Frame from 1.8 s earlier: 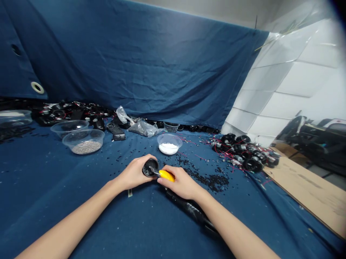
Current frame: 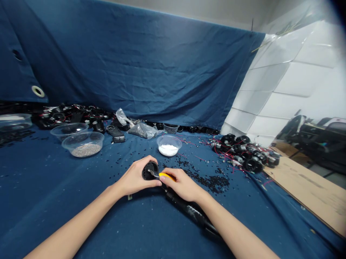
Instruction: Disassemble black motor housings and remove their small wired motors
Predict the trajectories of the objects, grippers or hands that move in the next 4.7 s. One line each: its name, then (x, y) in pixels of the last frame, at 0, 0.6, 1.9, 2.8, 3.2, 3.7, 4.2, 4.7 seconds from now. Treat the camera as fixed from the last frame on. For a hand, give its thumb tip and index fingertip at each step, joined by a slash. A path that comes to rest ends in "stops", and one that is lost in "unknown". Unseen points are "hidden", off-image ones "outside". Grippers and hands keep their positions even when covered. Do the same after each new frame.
round black motor housing: (150, 171) (150, 171) (150, 170) (146, 167) (150, 184) (152, 183) (153, 185) (156, 182)
yellow utility knife: (167, 176) (163, 175) (163, 175) (172, 163) (175, 177) (175, 177) (176, 177) (175, 172)
left hand: (161, 182)/(158, 167) (161, 179)/(158, 167) (162, 176)/(158, 167) (161, 176)/(153, 161) (172, 208)/(162, 172) (169, 213)/(161, 171) (154, 197)/(166, 178) (152, 164)/(168, 174)
right hand: (160, 178)/(162, 184) (161, 177)/(164, 185) (161, 175)/(165, 186) (170, 162)/(173, 173) (171, 179)/(172, 176) (172, 181)/(172, 176) (171, 178)/(172, 175) (172, 172)/(174, 169)

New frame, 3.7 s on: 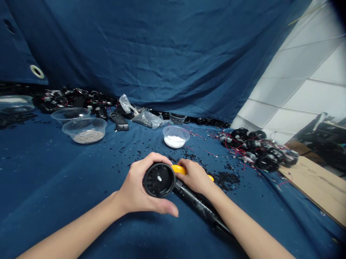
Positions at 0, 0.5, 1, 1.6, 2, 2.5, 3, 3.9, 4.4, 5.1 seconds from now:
round black motor housing: (159, 180) (160, 183) (163, 178) (149, 171) (149, 175) (149, 174) (149, 172) (151, 167) (153, 163) (153, 162)
yellow utility knife: (181, 170) (182, 170) (181, 165) (172, 182) (172, 180) (172, 179) (171, 178) (171, 174) (171, 171) (173, 170)
left hand: (181, 219)/(170, 166) (163, 201)/(175, 173) (160, 157)/(177, 169) (148, 139)/(164, 166) (150, 142)/(162, 169) (150, 141)/(163, 168) (149, 140)/(163, 166) (151, 139)/(161, 158) (155, 144)/(165, 157) (166, 172)/(165, 154)
right hand: (177, 174)/(177, 169) (177, 171)/(178, 167) (178, 165)/(181, 162) (168, 189)/(166, 175) (166, 186)/(166, 173) (166, 185)/(165, 172) (164, 184)/(165, 171) (164, 180)/(166, 167) (165, 178)/(166, 165) (168, 175)/(167, 161)

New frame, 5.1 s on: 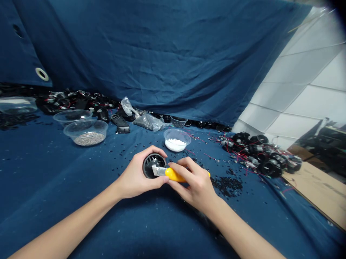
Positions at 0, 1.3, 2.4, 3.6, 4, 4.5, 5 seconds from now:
yellow utility knife: (174, 175) (176, 171) (175, 175) (184, 166) (180, 169) stops
left hand: (168, 177)/(166, 158) (168, 175)/(165, 159) (170, 177)/(165, 159) (171, 173)/(162, 151) (169, 171)/(163, 152) (169, 171)/(163, 152) (165, 165)/(162, 153)
right hand: (169, 180)/(169, 166) (171, 175)/(171, 163) (170, 180)/(168, 168) (174, 167)/(177, 174) (172, 170)/(178, 179) (171, 171)/(177, 180) (171, 172)/(177, 182)

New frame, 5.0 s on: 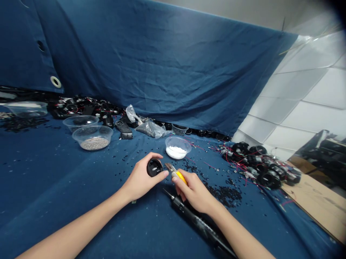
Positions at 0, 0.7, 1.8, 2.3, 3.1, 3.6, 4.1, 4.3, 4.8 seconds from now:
round black motor housing: (155, 167) (152, 166) (156, 168) (159, 173) (174, 211) (179, 211) (176, 217) (175, 217) (168, 194)
yellow utility knife: (181, 177) (180, 178) (182, 178) (193, 190) stops
black corded electric screwdriver: (199, 224) (199, 224) (199, 224) (199, 224) (199, 224) (199, 224) (199, 224) (199, 224) (248, 204)
left hand: (167, 171)/(164, 160) (164, 168)/(161, 158) (170, 180)/(164, 158) (170, 184)/(169, 162) (176, 225)/(192, 201) (181, 223)/(199, 199) (178, 225)/(199, 200) (175, 224)/(198, 201) (179, 202)/(182, 179)
right hand: (172, 179)/(177, 189) (171, 180)/(177, 190) (179, 181)/(181, 178) (193, 173)/(196, 186) (230, 244)/(204, 226) (224, 243)/(203, 221) (227, 242)/(204, 221) (218, 242)/(204, 222) (242, 193)/(229, 181)

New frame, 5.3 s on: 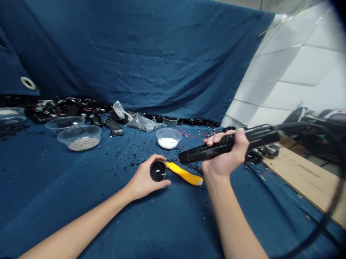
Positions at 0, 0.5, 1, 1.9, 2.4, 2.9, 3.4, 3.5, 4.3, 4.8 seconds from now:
round black motor housing: (158, 170) (160, 175) (160, 175) (158, 176) (159, 180) (160, 180) (158, 178) (158, 178) (157, 176) (156, 174)
black corded electric screwdriver: (227, 145) (213, 150) (217, 151) (218, 153) (210, 154) stops
left hand: (169, 181)/(166, 161) (170, 184)/(169, 164) (169, 184)/(169, 165) (167, 184)/(169, 164) (166, 189)/(171, 170) (167, 190)/(171, 170) (161, 181)/(170, 171) (160, 181)/(170, 171) (160, 178)/(169, 173) (159, 176)/(168, 168)
right hand: (241, 128)/(229, 136) (227, 133)/(214, 142) (233, 136)/(216, 142) (227, 144)/(213, 145) (215, 146)/(205, 146) (217, 139)/(207, 142) (218, 136)/(208, 141) (218, 137)/(209, 141) (220, 136)/(210, 141) (222, 136)/(210, 142)

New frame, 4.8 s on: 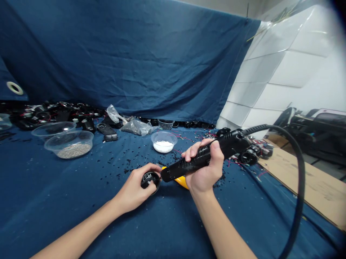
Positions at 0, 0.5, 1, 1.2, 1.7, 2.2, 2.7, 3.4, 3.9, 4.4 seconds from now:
round black motor housing: (150, 181) (152, 184) (154, 186) (155, 186) (154, 182) (154, 187) (153, 186) (152, 183) (153, 188) (154, 190)
left hand: (153, 183)/(163, 174) (162, 189)/(163, 169) (167, 205)/(164, 160) (162, 199)/(167, 159) (163, 194)/(163, 159) (159, 194)/(165, 166) (162, 199)/(168, 165) (162, 193)/(164, 168) (164, 196)/(167, 172) (163, 201)/(166, 176)
right hand: (215, 141)/(204, 147) (217, 141)/(204, 147) (217, 141)/(205, 146) (218, 142)/(206, 146) (214, 142)/(205, 145) (205, 143)/(199, 147) (226, 152)/(204, 152) (231, 136)/(213, 142) (232, 139)/(213, 144) (231, 138)/(209, 145)

